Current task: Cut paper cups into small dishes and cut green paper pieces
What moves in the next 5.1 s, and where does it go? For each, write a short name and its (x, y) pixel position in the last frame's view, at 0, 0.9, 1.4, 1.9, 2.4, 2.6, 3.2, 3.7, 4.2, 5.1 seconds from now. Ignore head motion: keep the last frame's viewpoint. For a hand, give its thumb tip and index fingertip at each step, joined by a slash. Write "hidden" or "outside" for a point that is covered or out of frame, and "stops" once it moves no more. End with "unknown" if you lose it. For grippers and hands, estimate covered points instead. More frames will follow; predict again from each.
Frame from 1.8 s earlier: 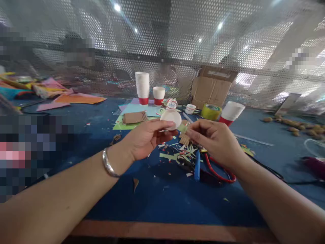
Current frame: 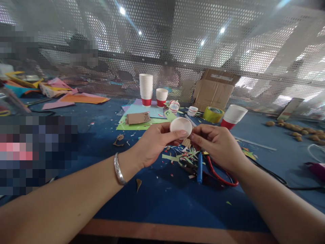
small white paper dish: (181, 127) (179, 124) (176, 122) (180, 127) (176, 122) (180, 125) (181, 124) (176, 121) (187, 138) (187, 140)
left hand: (190, 133)/(188, 129) (188, 129)/(186, 126) (185, 128)/(184, 124) (187, 130)/(186, 128) (184, 126)/(181, 122) (186, 129)/(183, 125) (184, 128)/(180, 124) (182, 124)/(176, 121) (190, 138)/(190, 134) (189, 141)/(189, 138)
right hand: (187, 136)/(189, 142) (188, 135)/(189, 142) (187, 135)/(188, 142) (188, 136)/(189, 143) (187, 135)/(187, 141) (188, 136)/(188, 142) (188, 135)/(190, 142) (186, 135)/(186, 141) (194, 128)/(193, 131) (193, 130)/(193, 135)

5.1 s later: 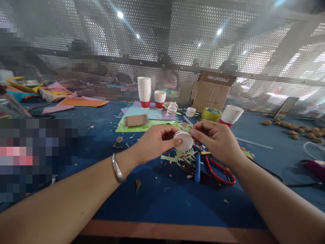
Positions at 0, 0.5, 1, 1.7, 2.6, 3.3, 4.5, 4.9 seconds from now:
small white paper dish: (183, 140) (176, 124) (178, 126) (180, 131) (194, 108) stops
left hand: (186, 142)/(186, 139) (178, 126)/(175, 126) (180, 130)/(178, 127) (182, 134)/(179, 134) (169, 123)/(166, 122) (164, 117)/(161, 116) (159, 123)/(161, 121) (160, 128)/(163, 128)
right hand: (189, 131)/(190, 135) (185, 135)/(185, 140) (186, 135)/(186, 140) (181, 140)/(183, 126) (191, 109)/(195, 106) (196, 108)/(197, 108) (202, 132)/(201, 132) (207, 144)/(209, 147)

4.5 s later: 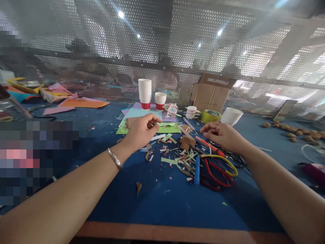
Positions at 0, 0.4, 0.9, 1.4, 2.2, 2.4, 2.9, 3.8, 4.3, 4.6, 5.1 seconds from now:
blue pen-shaped tool: (197, 170) (197, 170) (197, 170) (182, 158) (174, 163) stops
printed brown cardboard piece: (128, 123) (128, 123) (128, 123) (128, 123) (128, 123) (128, 123) (141, 122) (187, 131) (214, 117) (215, 111) (211, 115)
left hand: (160, 125)/(162, 124) (161, 130)/(164, 130) (194, 158)/(183, 159) (184, 169)/(175, 172) (148, 140)/(147, 140) (145, 142)/(145, 142) (138, 128)/(137, 123) (174, 124)/(174, 132) (165, 123)/(166, 121) (167, 125)/(168, 121) (167, 125)/(168, 121)
right hand: (202, 134)/(202, 135) (207, 146)/(209, 149) (204, 153)/(206, 154) (204, 148)/(203, 152) (199, 148)/(199, 152) (199, 149)/(199, 152) (200, 148)/(200, 150) (198, 132)/(202, 138) (224, 118)/(222, 123) (224, 117)/(224, 113) unknown

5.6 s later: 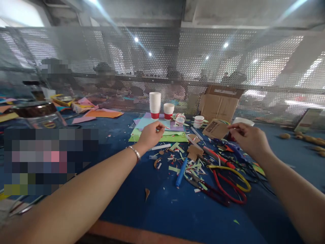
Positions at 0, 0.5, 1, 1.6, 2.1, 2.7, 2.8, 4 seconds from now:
red and white paper cup: hidden hidden hidden hidden (155, 87) (178, 119) (182, 131) (170, 130)
red and white paper cup: hidden hidden hidden hidden (155, 93) (190, 123) (195, 135) (196, 135)
left hand: (165, 128)/(165, 128) (158, 102)/(157, 93) (161, 95)/(159, 90) (156, 98)/(158, 95) (155, 92)/(156, 89) (179, 122)/(177, 122) (185, 135)/(181, 137) (164, 130)/(158, 133)
right hand: (231, 131)/(228, 129) (225, 133)/(223, 132) (218, 137)/(217, 138) (217, 138)/(216, 140) (215, 138)/(215, 141) (209, 141)/(207, 135) (205, 145)/(202, 137) (200, 148)/(203, 134)

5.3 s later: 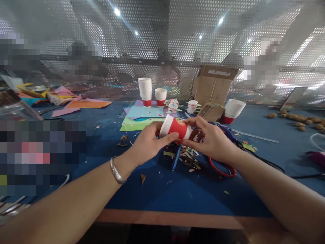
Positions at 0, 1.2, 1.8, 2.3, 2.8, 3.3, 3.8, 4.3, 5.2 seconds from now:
red and white paper cup: (167, 126) (154, 115) (157, 115) (165, 115) (167, 117) (170, 117) (171, 120) (170, 116) (171, 120)
red and white paper cup: (180, 129) (183, 119) stops
scissors with red and yellow handles: (219, 165) (217, 158) (221, 146) (216, 137) (209, 138) (202, 144) (203, 144) (204, 145) (199, 148)
left hand: (179, 133)/(178, 129) (154, 112)/(148, 109) (159, 119)/(156, 114) (164, 120)/(161, 119) (165, 124)/(163, 123) (169, 126)/(162, 119) (173, 128)/(168, 120) (170, 130)/(161, 115) (171, 132)/(159, 122)
right hand: (182, 143)/(182, 125) (223, 159)/(218, 154) (225, 151)/(220, 145) (209, 141)/(199, 138) (204, 137)/(199, 150) (198, 146)/(192, 155) (194, 143)/(201, 158) (193, 143)/(199, 154) (183, 146)/(195, 158)

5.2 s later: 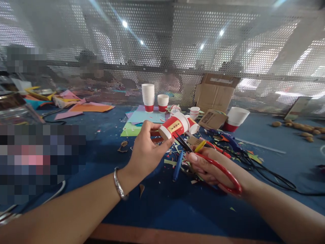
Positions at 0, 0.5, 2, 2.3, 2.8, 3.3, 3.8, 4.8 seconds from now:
red and white paper cup: (174, 127) (182, 131) (185, 135) (183, 130) (184, 133) (184, 132) (183, 126) (187, 134)
left hand: (174, 139)/(162, 128) (182, 142)/(168, 132) (176, 132)/(170, 137) (176, 132)/(169, 133) (177, 133)/(170, 136) (178, 136)/(171, 137) (179, 139)/(172, 130) (175, 131)/(182, 134)
right hand: (187, 155)/(200, 169) (185, 151)/(199, 166) (179, 157)/(193, 177) (179, 158)/(195, 173) (179, 155)/(192, 169) (180, 155)/(192, 171) (180, 160)/(193, 168) (181, 158)/(189, 167)

